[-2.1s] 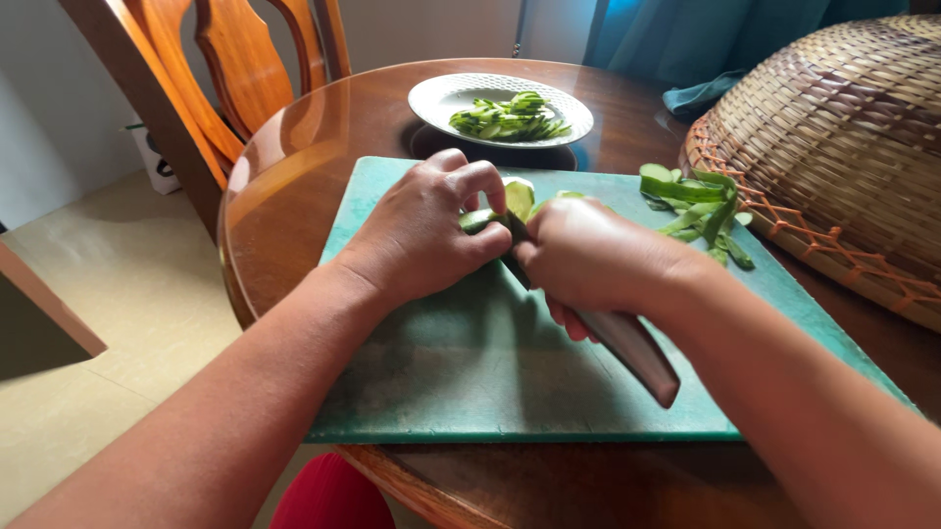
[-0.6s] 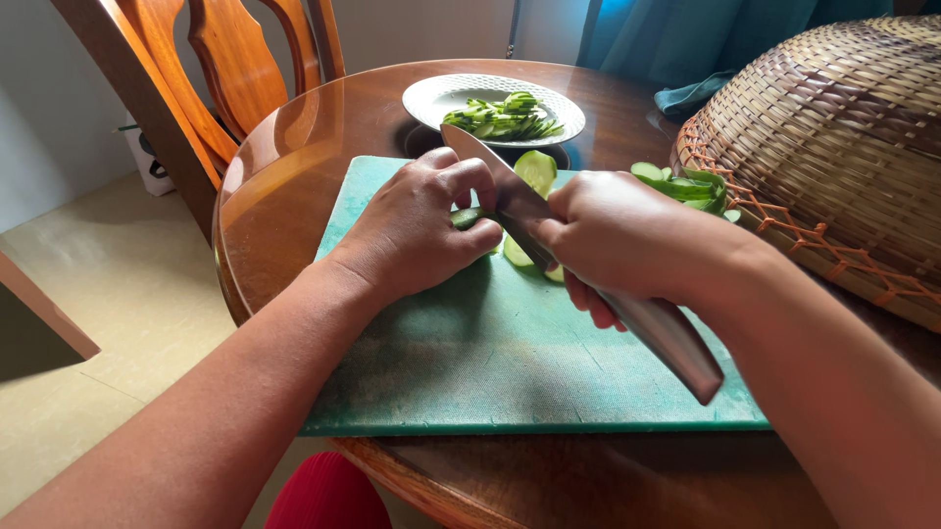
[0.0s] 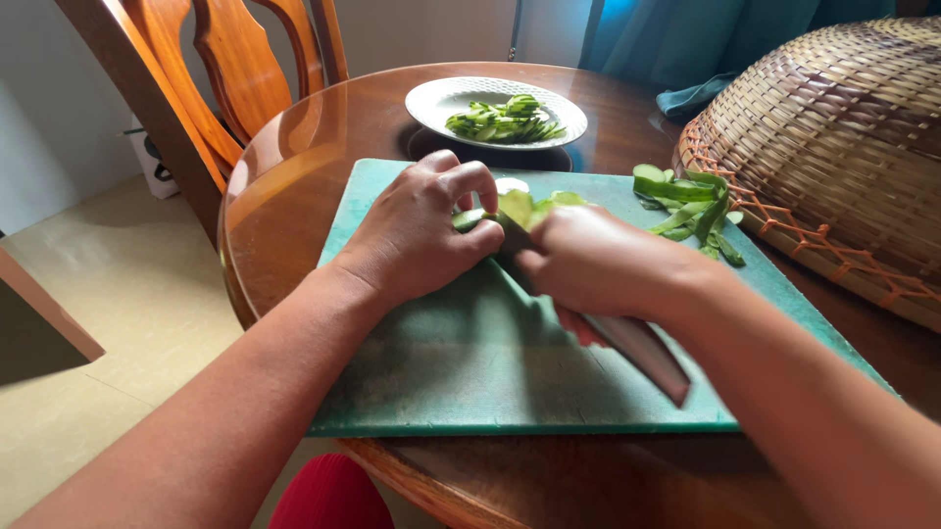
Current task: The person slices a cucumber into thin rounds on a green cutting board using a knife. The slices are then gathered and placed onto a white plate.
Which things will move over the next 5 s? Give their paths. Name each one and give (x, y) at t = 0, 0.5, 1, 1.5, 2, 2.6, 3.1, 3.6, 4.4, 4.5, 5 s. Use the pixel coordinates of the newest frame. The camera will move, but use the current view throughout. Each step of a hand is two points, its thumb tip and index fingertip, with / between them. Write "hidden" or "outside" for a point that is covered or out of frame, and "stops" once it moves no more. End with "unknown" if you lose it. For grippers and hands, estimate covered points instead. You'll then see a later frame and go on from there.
steel chef's knife: (570, 295) (594, 258) (583, 262) (568, 262) (575, 297) (562, 306) (596, 262) (589, 276) (552, 296) (553, 299) (577, 262)
right hand: (513, 258)/(552, 294) (551, 225)/(576, 267) (536, 224)/(569, 269) (516, 223)/(558, 269) (505, 249)/(544, 291) (509, 263)/(544, 304) (549, 230)/(573, 270) (558, 236)/(575, 277) (497, 253)/(533, 301) (498, 256)/(535, 300) (517, 211)/(562, 274)

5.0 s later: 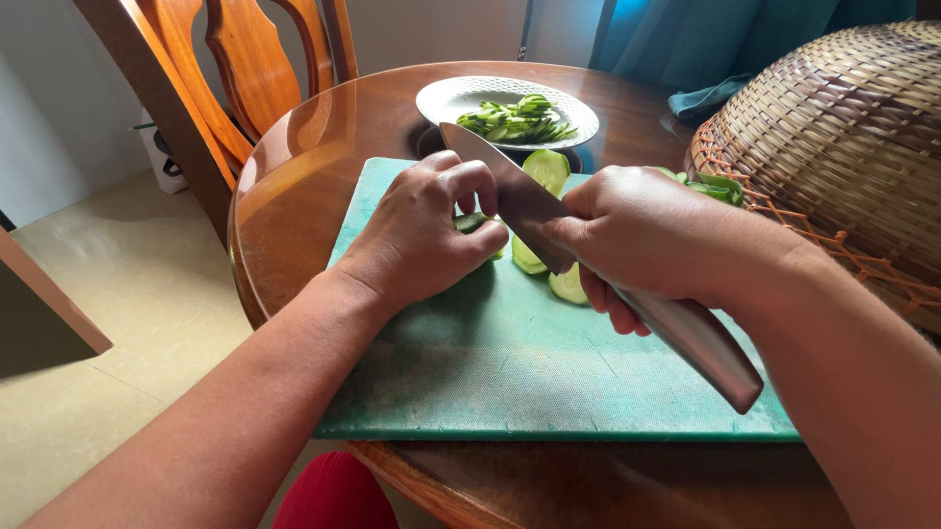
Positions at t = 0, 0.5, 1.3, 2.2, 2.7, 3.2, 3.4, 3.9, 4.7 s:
steel chef's knife: (585, 262) (587, 265) (560, 300) (594, 264) (563, 257) (584, 273) (571, 272) (561, 300) (593, 266)
right hand: (525, 209)/(570, 273) (538, 223)/(567, 267) (500, 253)/(542, 304) (537, 223)/(576, 270) (517, 220)/(549, 266) (520, 228)/(576, 284) (524, 232)/(562, 278) (505, 262)/(541, 302) (526, 228)/(581, 282)

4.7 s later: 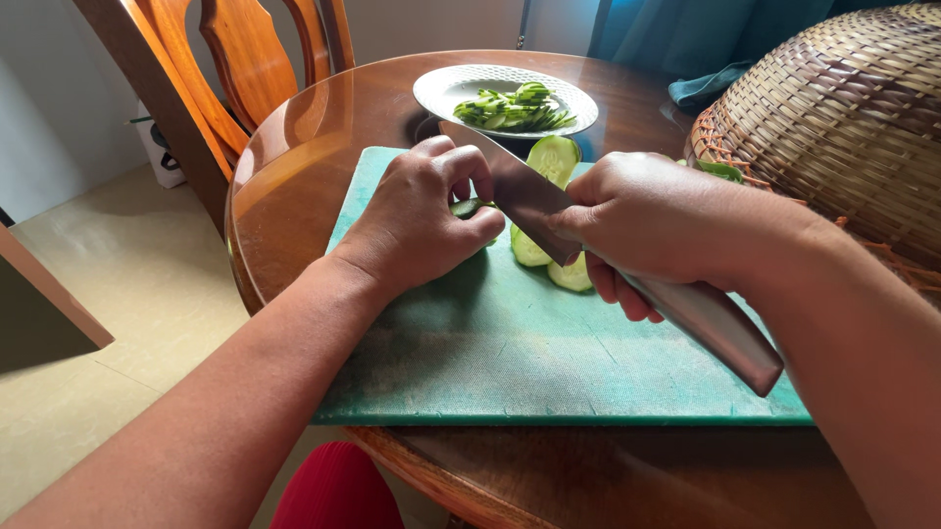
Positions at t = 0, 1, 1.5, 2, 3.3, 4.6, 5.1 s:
steel chef's knife: (594, 251) (587, 275) (582, 252) (555, 278) (574, 256) (547, 264) (537, 291)
partly peeled cucumber: (468, 210) (466, 209) (464, 211) (462, 211) (462, 215) (446, 217) (439, 218)
left hand: (496, 218)/(481, 201) (492, 217)/(477, 201) (492, 219)/(477, 202) (493, 219)/(477, 203) (491, 220)/(476, 203) (478, 221)/(459, 209) (469, 225)/(454, 208)
right hand: (526, 213)/(582, 268) (530, 234)/(558, 275) (530, 217)/(577, 267) (505, 240)/(530, 272) (520, 216)/(552, 258) (502, 227)/(533, 276) (482, 252)/(522, 294)

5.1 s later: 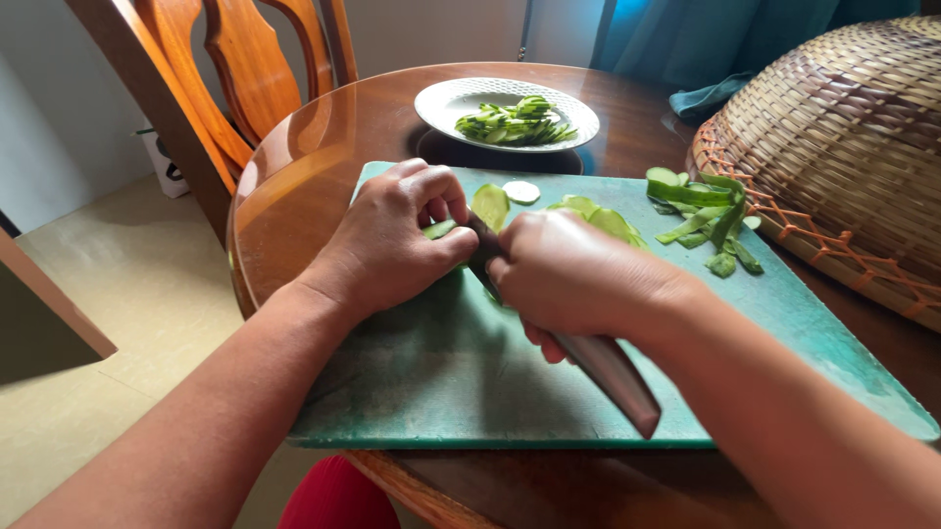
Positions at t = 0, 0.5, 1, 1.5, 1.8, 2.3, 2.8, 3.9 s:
steel chef's knife: (537, 304) (553, 292) (571, 264) (558, 275) (538, 267) (529, 303) (557, 264) (527, 296)
right hand: (482, 265)/(522, 307) (511, 265)/(546, 301) (532, 237)/(572, 281) (500, 242)/(552, 291) (489, 235)/(533, 282) (480, 262)/(516, 306) (505, 235)/(547, 277) (474, 262)/(510, 297)

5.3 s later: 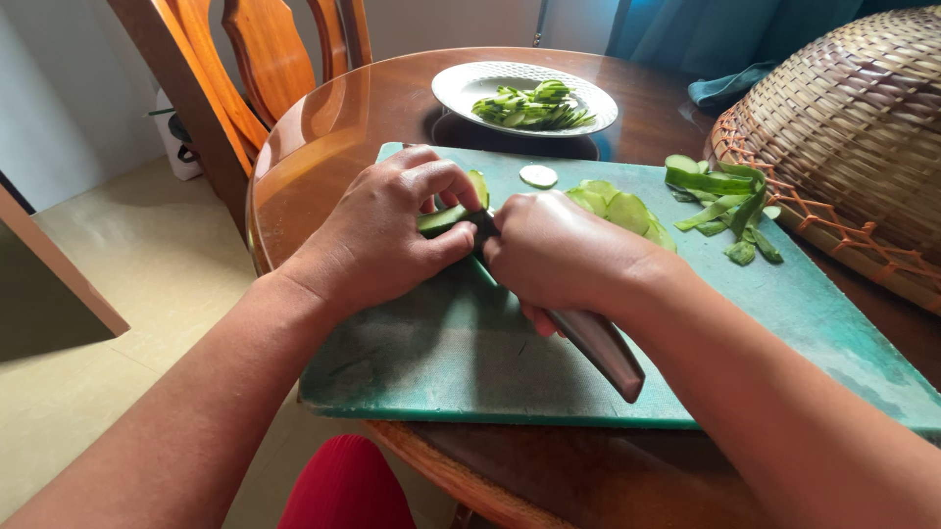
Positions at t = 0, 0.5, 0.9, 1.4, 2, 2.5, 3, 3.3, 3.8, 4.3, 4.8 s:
steel chef's knife: (529, 284) (568, 251) (570, 253) (564, 259) (527, 284) (563, 253) (559, 251) (533, 247) (522, 281) (551, 245) (539, 253)
right hand: (483, 243)/(516, 286) (527, 225)/(550, 263) (521, 224)/(550, 266) (511, 224)/(553, 273) (475, 245)/(512, 288) (521, 227)/(548, 268) (509, 223)/(548, 264) (496, 223)/(539, 268) (472, 246)/(508, 286) (510, 215)/(541, 258) (492, 220)/(532, 267)

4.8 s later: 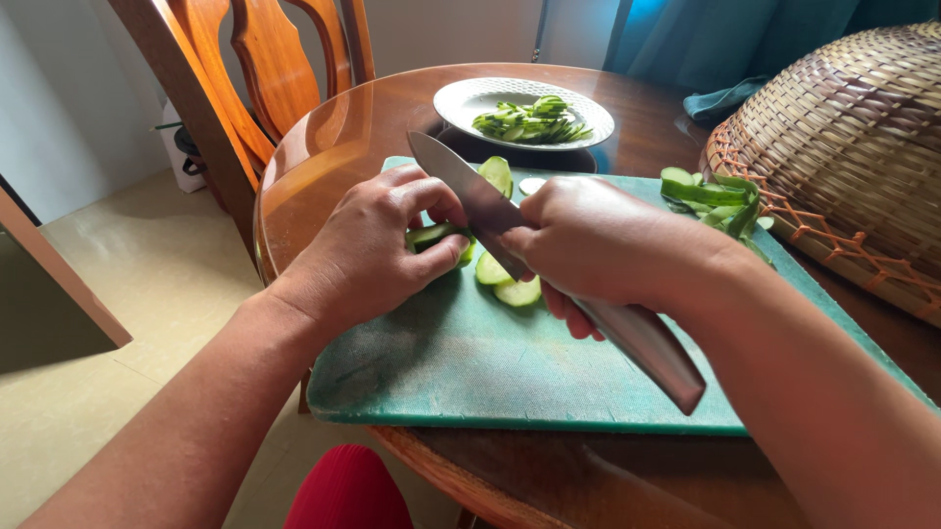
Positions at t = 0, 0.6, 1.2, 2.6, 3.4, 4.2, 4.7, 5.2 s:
steel chef's knife: (540, 267) (511, 292) (548, 263) (539, 279) (554, 270) (520, 280) (541, 283) (544, 276)
right hand: (493, 235)/(533, 281) (467, 259)/(498, 298) (507, 235)/(536, 274) (481, 246)/(537, 292) (510, 242)/(539, 281) (472, 253)/(512, 295) (504, 257)/(523, 295) (492, 241)/(535, 294)

